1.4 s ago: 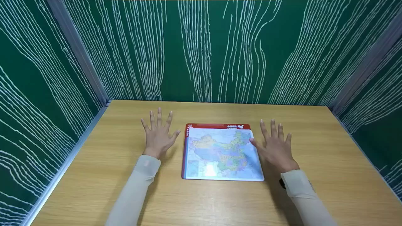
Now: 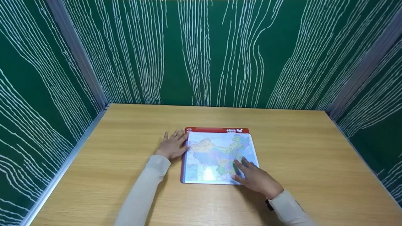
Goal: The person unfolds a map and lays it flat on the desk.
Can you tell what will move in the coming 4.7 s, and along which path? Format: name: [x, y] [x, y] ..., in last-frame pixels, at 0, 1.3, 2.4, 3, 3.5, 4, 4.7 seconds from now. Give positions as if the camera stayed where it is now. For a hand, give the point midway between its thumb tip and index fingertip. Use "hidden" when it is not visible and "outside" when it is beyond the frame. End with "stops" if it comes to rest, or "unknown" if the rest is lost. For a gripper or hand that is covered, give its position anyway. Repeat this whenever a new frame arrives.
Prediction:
left hand: [197, 138] [198, 145] [196, 150] [197, 154] [197, 156] unknown
right hand: [241, 167] [240, 173] [243, 168] [246, 165] [248, 161] stops

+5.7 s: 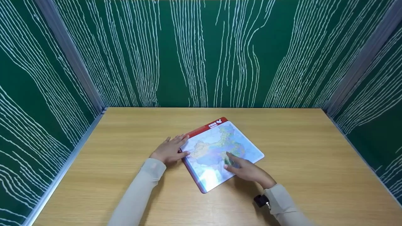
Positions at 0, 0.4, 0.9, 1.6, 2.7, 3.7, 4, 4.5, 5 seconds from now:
left hand: [197, 144] [199, 146] [197, 147] [197, 152] unknown
right hand: [233, 157] [226, 166] [225, 167] [226, 168] [229, 169] unknown

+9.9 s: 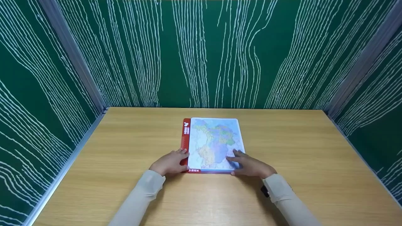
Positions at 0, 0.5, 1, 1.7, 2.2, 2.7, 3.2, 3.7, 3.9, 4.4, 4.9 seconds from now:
left hand: [198, 160] [198, 150] [186, 137] [183, 138] [184, 138] [184, 137] [189, 142] [190, 144] [191, 143] [191, 146] [192, 147]
right hand: [236, 164] [236, 155] [251, 139] [255, 141] [252, 143] [251, 142] [249, 143] [247, 147] stops

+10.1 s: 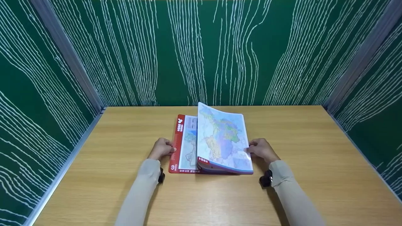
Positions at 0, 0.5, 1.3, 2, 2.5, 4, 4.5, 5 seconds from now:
left hand: [183, 148] [177, 148] [172, 147] [169, 148] [167, 148] [157, 150] [151, 150] [149, 150]
right hand: [253, 148] [253, 147] [254, 146] [257, 147] [260, 147] [266, 148] [268, 148] [274, 147]

